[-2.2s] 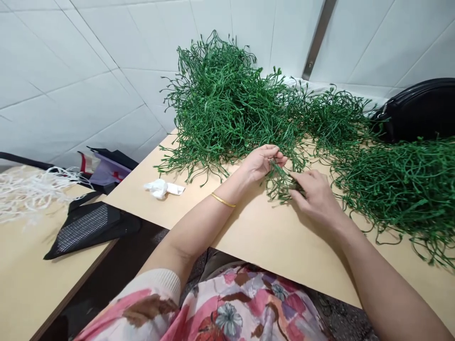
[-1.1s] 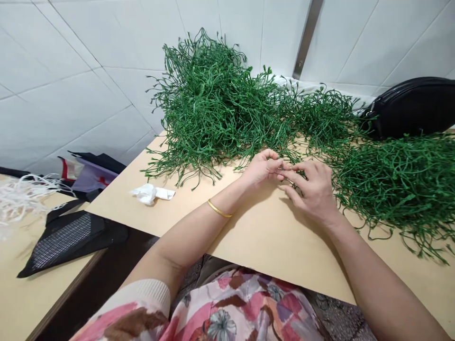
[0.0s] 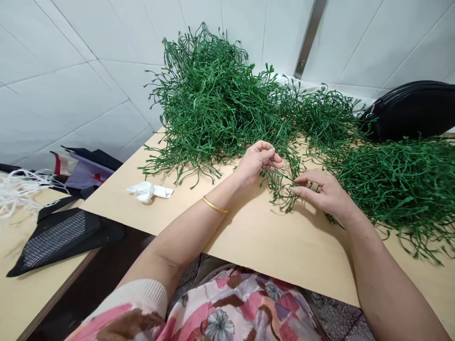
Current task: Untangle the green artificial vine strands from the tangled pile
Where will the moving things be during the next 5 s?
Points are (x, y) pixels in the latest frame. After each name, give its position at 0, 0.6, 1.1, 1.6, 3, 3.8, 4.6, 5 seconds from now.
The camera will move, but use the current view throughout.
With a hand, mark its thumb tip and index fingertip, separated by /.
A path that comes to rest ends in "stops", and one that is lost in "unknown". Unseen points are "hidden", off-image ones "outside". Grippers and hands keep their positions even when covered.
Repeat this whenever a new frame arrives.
small tangle of green vine strands: (282, 185) (297, 169) (286, 179) (292, 181) (292, 181) (292, 182) (299, 186) (296, 189)
left hand: (277, 150)/(272, 151) (284, 148)/(281, 146) (276, 166)/(286, 152) (294, 172)/(288, 181) (288, 175)/(290, 175) (286, 183)/(291, 173) (292, 174)/(294, 172) (289, 179)/(292, 175)
right hand: (292, 190)/(295, 189) (310, 171)/(309, 175) (295, 194)/(288, 183) (296, 186)/(293, 166) (318, 167)/(314, 163) (319, 165)/(311, 172) (301, 176)/(298, 177) (294, 179)/(302, 191)

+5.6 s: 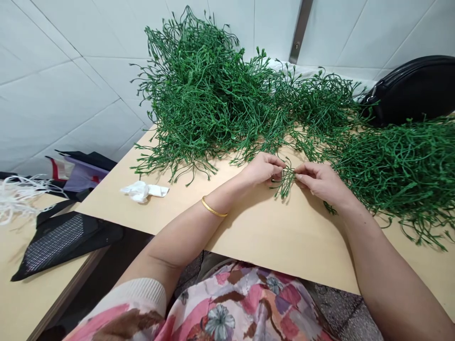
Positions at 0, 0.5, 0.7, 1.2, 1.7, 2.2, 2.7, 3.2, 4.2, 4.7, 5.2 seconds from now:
right hand: (294, 177)/(294, 178) (302, 168)/(304, 165) (300, 172)/(302, 166) (298, 173)/(297, 169) (291, 178)/(295, 177) (288, 182)/(287, 176) (295, 167)/(299, 183) (288, 178)/(294, 185) (288, 168)/(292, 170) (294, 168)/(300, 169) (291, 172)/(297, 169)

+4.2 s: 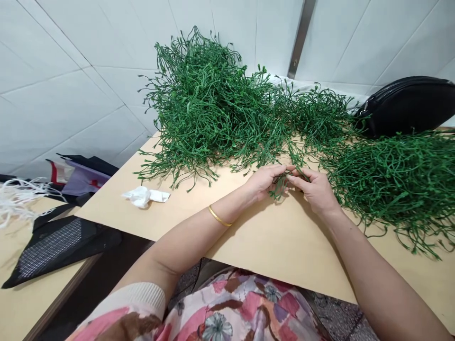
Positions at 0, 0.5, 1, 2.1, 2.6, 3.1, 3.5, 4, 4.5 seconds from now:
left hand: (287, 167)/(294, 169) (287, 169)/(287, 171) (285, 171)/(286, 172) (293, 176)/(288, 181) (282, 160)/(280, 171) (281, 160)/(289, 172) (281, 163)/(289, 173) (288, 171)/(290, 178) (273, 175)/(270, 183)
right hand: (287, 176)/(291, 178) (292, 177)/(299, 177) (290, 180)/(295, 177) (289, 180)/(292, 190) (307, 184)/(324, 199) (333, 170)/(329, 168) (298, 173)/(289, 172) (294, 179)/(292, 179) (294, 179)/(292, 178)

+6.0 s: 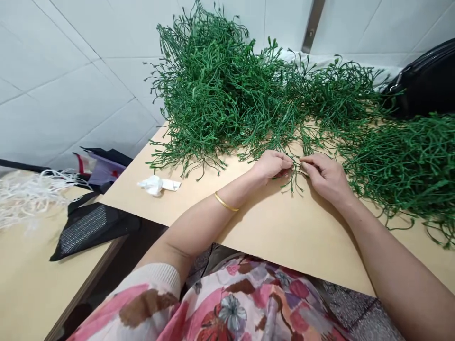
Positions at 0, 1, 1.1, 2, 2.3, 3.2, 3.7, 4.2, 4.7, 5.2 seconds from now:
small tangle of green vine strands: (293, 173) (293, 174) (293, 174) (279, 161) (287, 164) (299, 174) (296, 173) (293, 174) (287, 170) (297, 176)
left hand: (292, 166)/(292, 168) (292, 168)/(293, 166) (293, 168)/(293, 166) (282, 157)/(281, 157) (288, 158)/(284, 159) (301, 154)/(297, 162) (301, 157)/(294, 160) (300, 159)/(292, 162) (300, 154)/(288, 158) (301, 160)/(292, 162)
right hand: (304, 165)/(297, 165) (297, 168)/(297, 168) (298, 168)/(299, 168) (300, 184)/(302, 193) (308, 163)/(306, 169) (304, 163)/(309, 165) (296, 164)/(302, 168) (296, 176)/(300, 181) (318, 152)/(323, 158) (287, 170)/(297, 171)

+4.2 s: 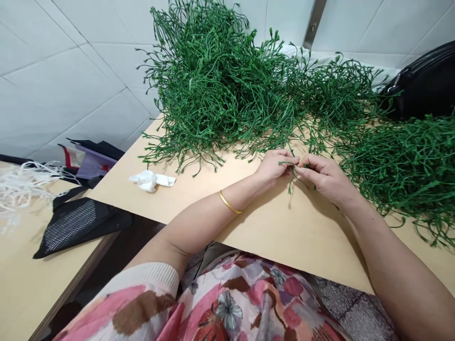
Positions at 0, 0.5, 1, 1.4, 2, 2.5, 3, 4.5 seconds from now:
small tangle of green vine strands: (291, 172) (286, 168) (295, 174) (290, 173) (298, 167) (297, 172) (293, 165) (282, 171)
left hand: (299, 157)/(291, 160) (299, 152)/(287, 156) (300, 158)/(291, 160) (299, 157)/(290, 160) (301, 160)/(295, 158) (292, 169)/(291, 166) (298, 155)/(291, 163) (288, 150)/(290, 152)
right hand: (295, 174)/(299, 179) (318, 150)/(323, 157) (286, 168)/(295, 169) (292, 169)/(292, 169) (298, 163)/(299, 171) (298, 163)/(298, 170) (298, 165)/(294, 170) (279, 185)/(278, 190)

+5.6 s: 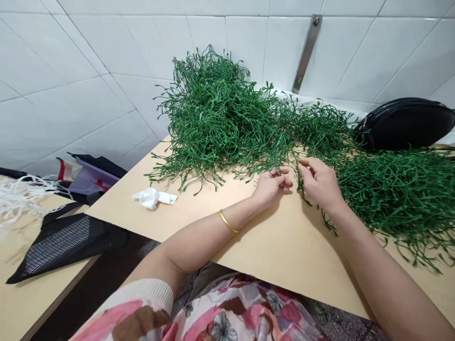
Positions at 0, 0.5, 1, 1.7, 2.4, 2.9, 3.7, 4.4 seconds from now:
loose clump of green vine strands: hidden hidden hidden (286, 155) (279, 127) (282, 166) (281, 224) (298, 190)
left hand: (286, 179)/(287, 173) (283, 176)/(284, 175) (283, 174)/(284, 174) (284, 170)/(287, 168) (296, 122)/(310, 121) (289, 183)/(289, 188) (282, 260)/(287, 253) (286, 186)/(288, 189)

